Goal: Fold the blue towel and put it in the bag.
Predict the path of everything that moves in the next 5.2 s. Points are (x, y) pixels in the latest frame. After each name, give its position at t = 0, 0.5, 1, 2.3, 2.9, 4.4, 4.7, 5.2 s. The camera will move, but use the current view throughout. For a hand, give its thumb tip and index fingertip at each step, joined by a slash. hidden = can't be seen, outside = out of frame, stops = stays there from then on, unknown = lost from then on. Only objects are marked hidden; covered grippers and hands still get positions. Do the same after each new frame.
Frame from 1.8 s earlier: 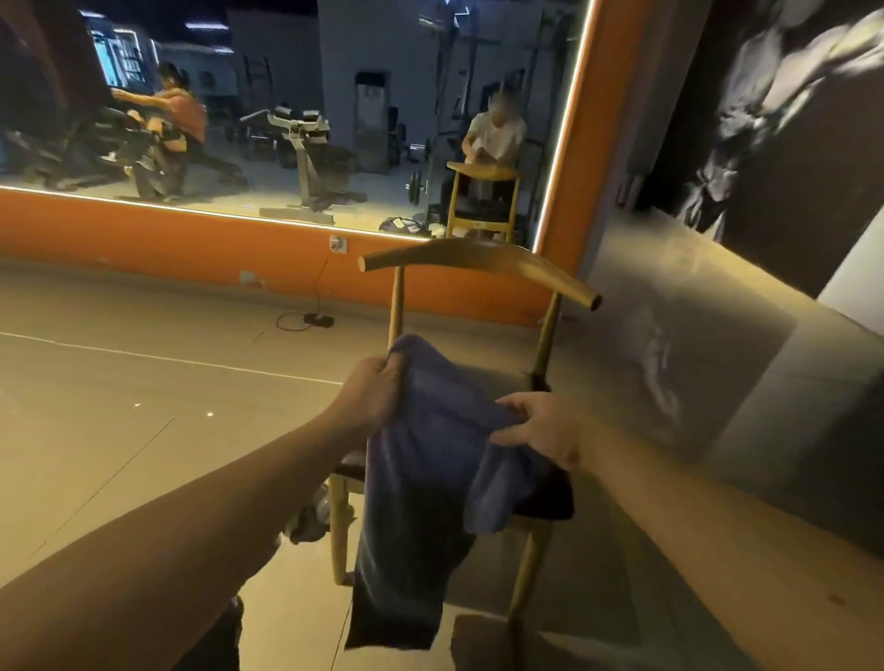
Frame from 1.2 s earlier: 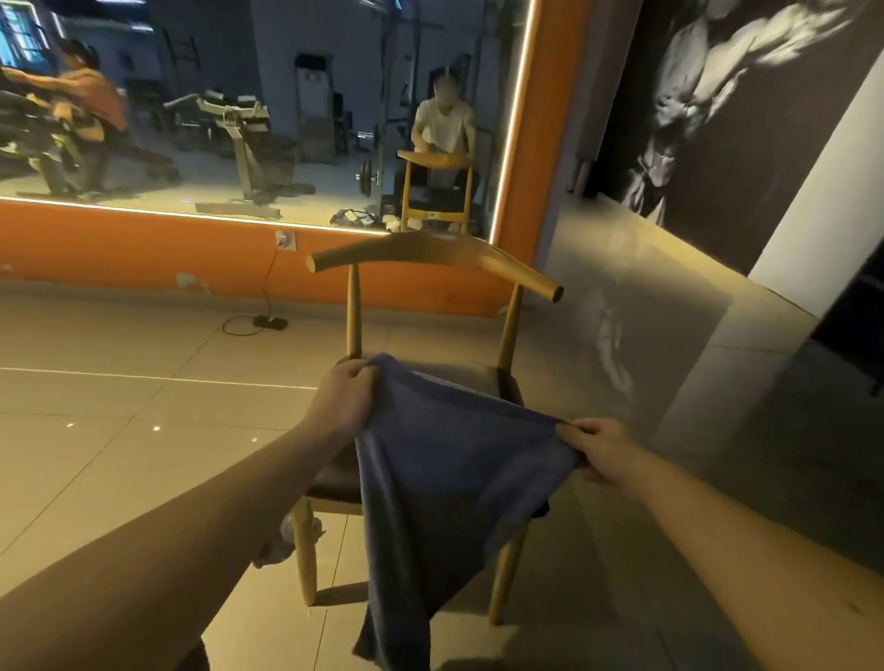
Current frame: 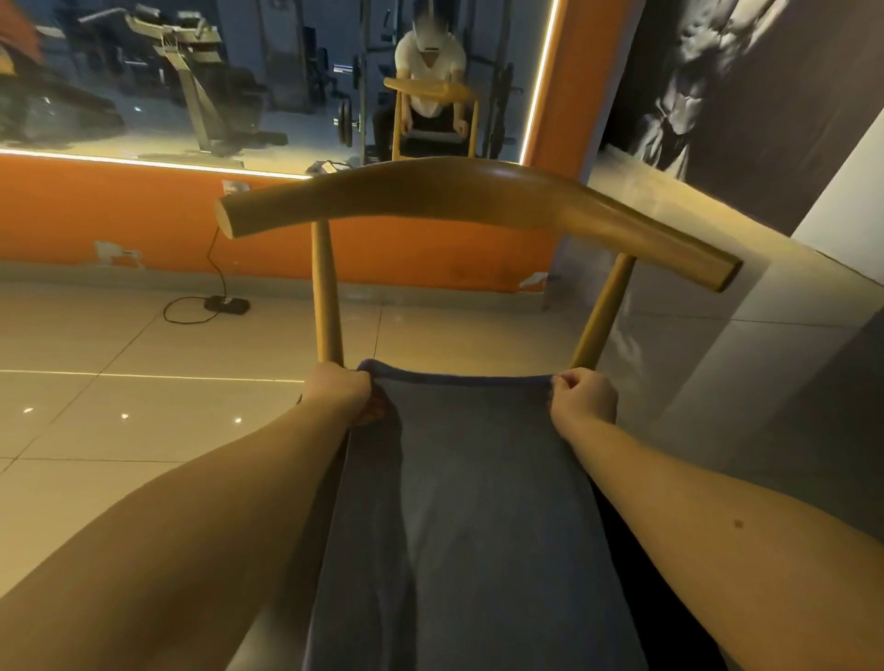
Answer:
blue towel: (470, 533) (472, 567) outside outside outside (479, 508) (471, 489) (470, 489)
left hand: (364, 375)/(357, 389) (395, 436)/(390, 412) outside outside outside (371, 354)/(370, 369) (382, 364)/(378, 372) (405, 364)/(396, 364)
right hand: (559, 376)/(556, 380) (540, 432)/(529, 408) outside outside outside (584, 381)/(579, 385) (558, 376)/(554, 389) (538, 373)/(537, 375)

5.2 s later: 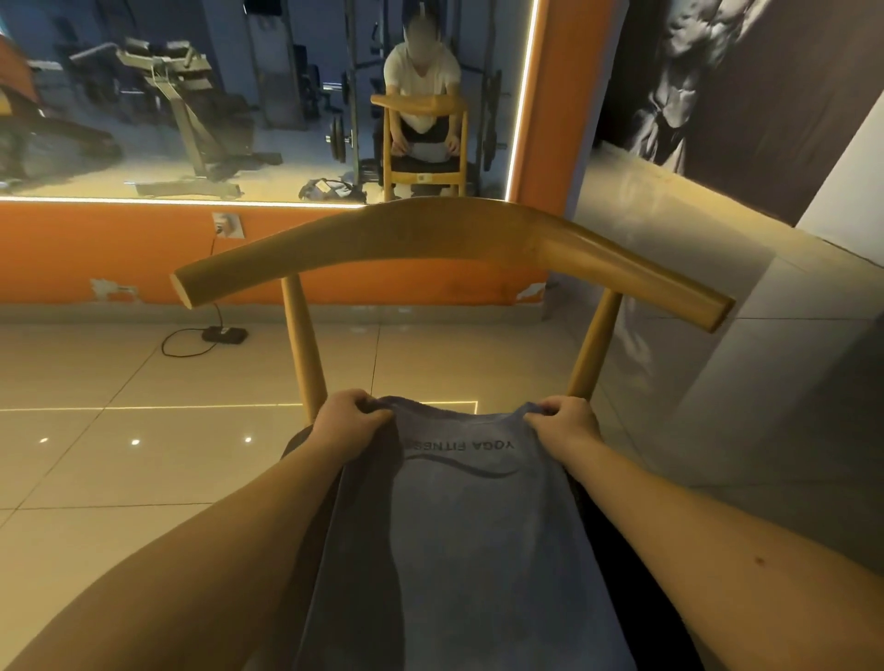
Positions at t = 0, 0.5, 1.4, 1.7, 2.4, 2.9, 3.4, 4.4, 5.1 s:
blue towel: (463, 540) (472, 497) hidden hidden outside (499, 554) (498, 637) outside (468, 635)
left hand: (390, 411)/(381, 410) (332, 348)/(318, 360) unknown
right hand: (528, 411)/(528, 414) (614, 335)/(615, 338) outside unknown

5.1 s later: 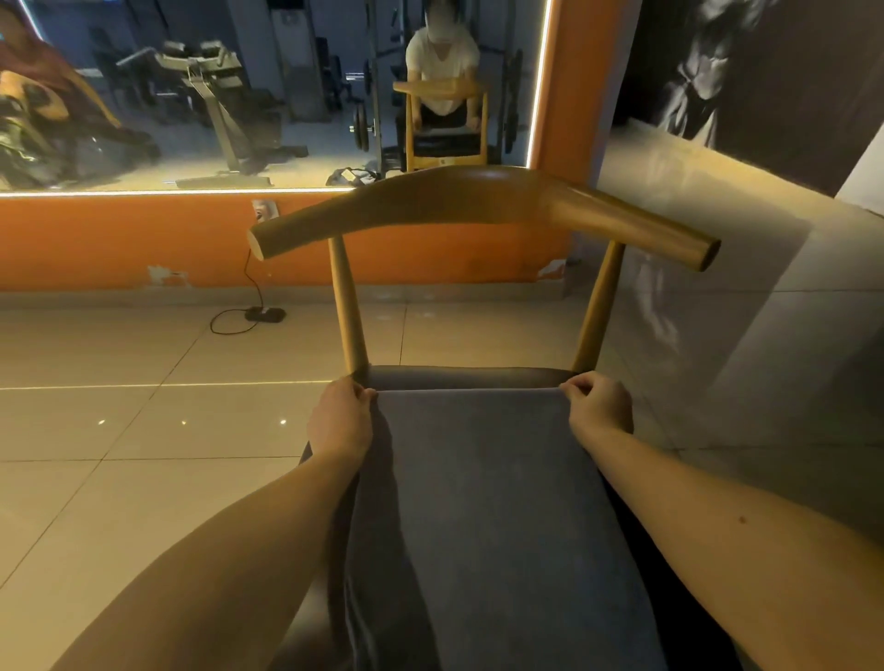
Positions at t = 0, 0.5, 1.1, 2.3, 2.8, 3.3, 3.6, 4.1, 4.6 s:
blue towel: (490, 533) (490, 537) (480, 546) (486, 528) (477, 482) (474, 486) (473, 488) (462, 490) (500, 526)
left hand: (366, 388)/(363, 392) (435, 436)/(420, 396) (373, 584)/(393, 544) (356, 462)/(352, 467) (374, 421)/(365, 426) (447, 477)/(426, 431) (436, 495)/(418, 435) (570, 547)/(551, 474) outside/(553, 579)
right hand: (569, 381)/(567, 384) (502, 425)/(519, 390) (560, 565)/(560, 496) (605, 484)/(599, 498) (561, 425)/(563, 438) (517, 464)/(534, 415) (525, 485)/(547, 434) (547, 433)/(544, 413) (607, 533)/(603, 529)

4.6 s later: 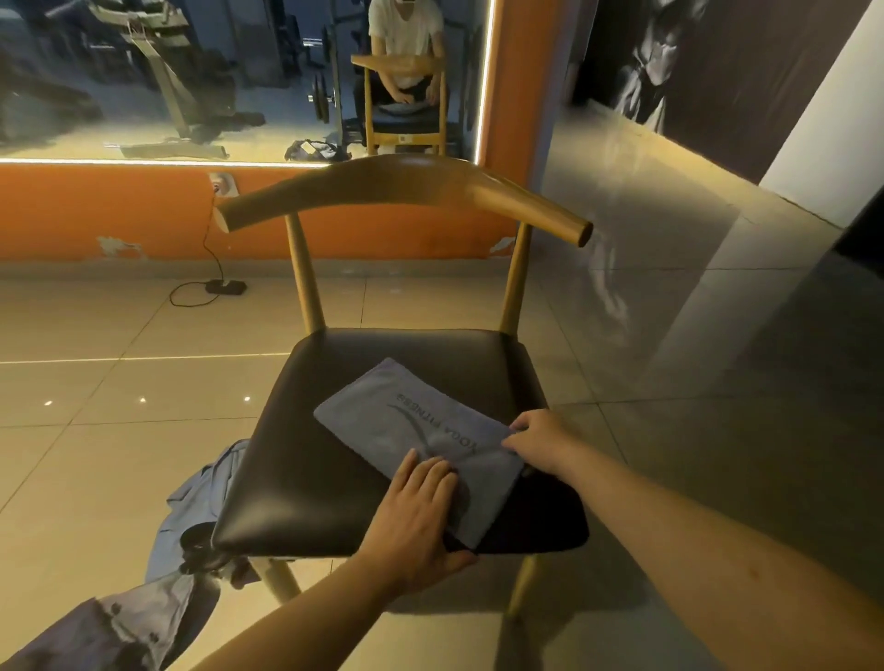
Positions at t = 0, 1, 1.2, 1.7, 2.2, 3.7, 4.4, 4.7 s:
blue towel: (425, 440) (425, 497) (441, 484) (420, 471) (416, 469) outside outside outside
left hand: (485, 557)/(463, 474) (429, 520)/(450, 527) (399, 470)/(401, 464) (361, 441)/(346, 424) (417, 463)/(395, 427) outside outside outside
right hand: (505, 443)/(503, 441) (521, 537)/(510, 527) (497, 443)/(488, 454) (446, 409)/(446, 422) (419, 432)/(424, 407) (176, 658)/(205, 606) outside outside

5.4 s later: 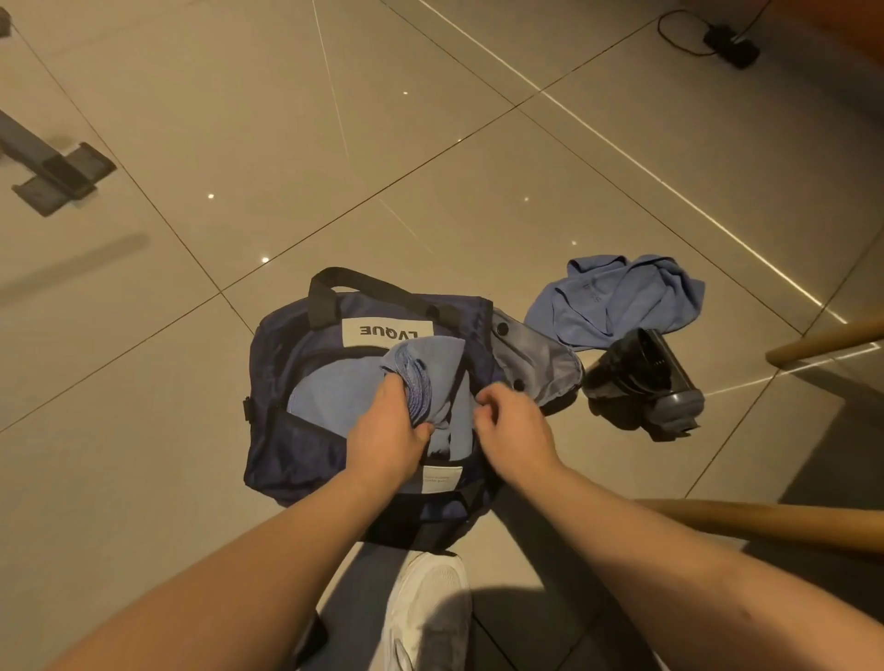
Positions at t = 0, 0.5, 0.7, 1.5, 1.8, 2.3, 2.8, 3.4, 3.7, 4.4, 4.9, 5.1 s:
blue towel: (431, 387) (446, 409) (445, 398) (428, 402) (433, 400) (428, 410) (429, 409) (402, 405) (387, 403) hidden hidden hidden
blue towel: (615, 300) (615, 300) (615, 300) (615, 300) (615, 300) (615, 300) (615, 300) (634, 285) (623, 289) (607, 230) outside hidden
navy duffel bag: (376, 412) (375, 404) (377, 408) (386, 415) (384, 415) (380, 403) (404, 409) hidden hidden hidden hidden hidden
left hand: (433, 418)/(409, 392) (440, 440)/(425, 412) (448, 423)/(421, 389) (402, 363)/(401, 351) (400, 331)/(394, 320) (396, 312)/(392, 309) (401, 359)/(397, 353) (541, 306)/(538, 299) (539, 316)/(530, 306) (625, 193)/(614, 200) unknown
right hand: (480, 406)/(477, 403) (474, 321)/(470, 327) (490, 333)/(492, 319) (447, 415)/(453, 390) (403, 410)/(411, 363) (408, 407)/(416, 362) (445, 422)/(444, 400) (579, 287)/(583, 290) (570, 303)/(574, 310) (689, 142)/(667, 161) unknown

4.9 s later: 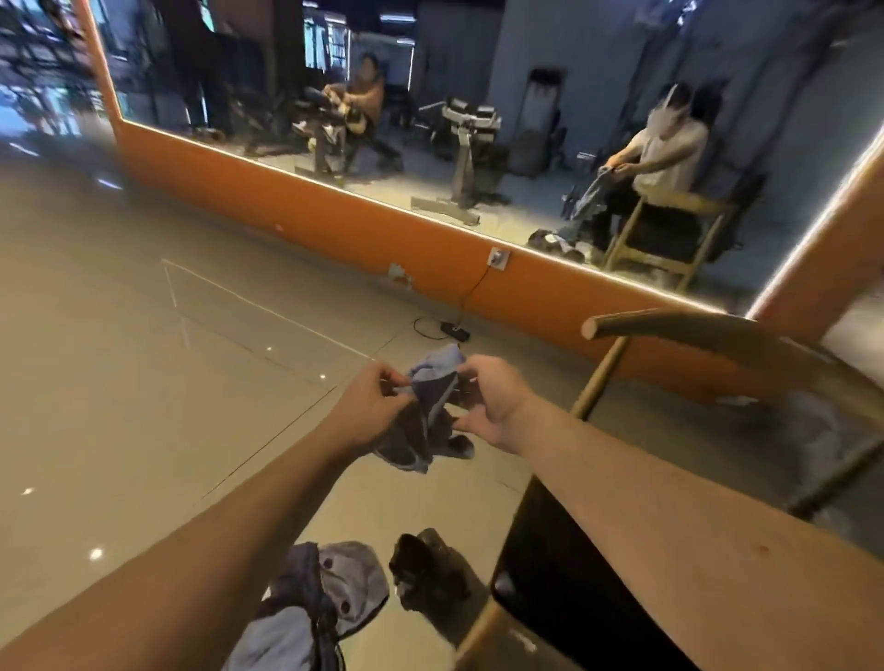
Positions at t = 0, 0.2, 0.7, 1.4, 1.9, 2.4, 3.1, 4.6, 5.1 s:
blue towel: (428, 411) (527, 449) outside outside outside outside outside (652, 569) (673, 603)
left hand: (416, 396)/(406, 391) (510, 412)/(494, 423) outside outside outside outside (775, 633)/(763, 593) (601, 434)/(597, 439) (612, 507)/(608, 495)
right hand: (453, 377)/(439, 377) (568, 397)/(529, 397) outside/(824, 653) outside outside outside outside (751, 502)/(749, 503) (780, 556)/(774, 543)

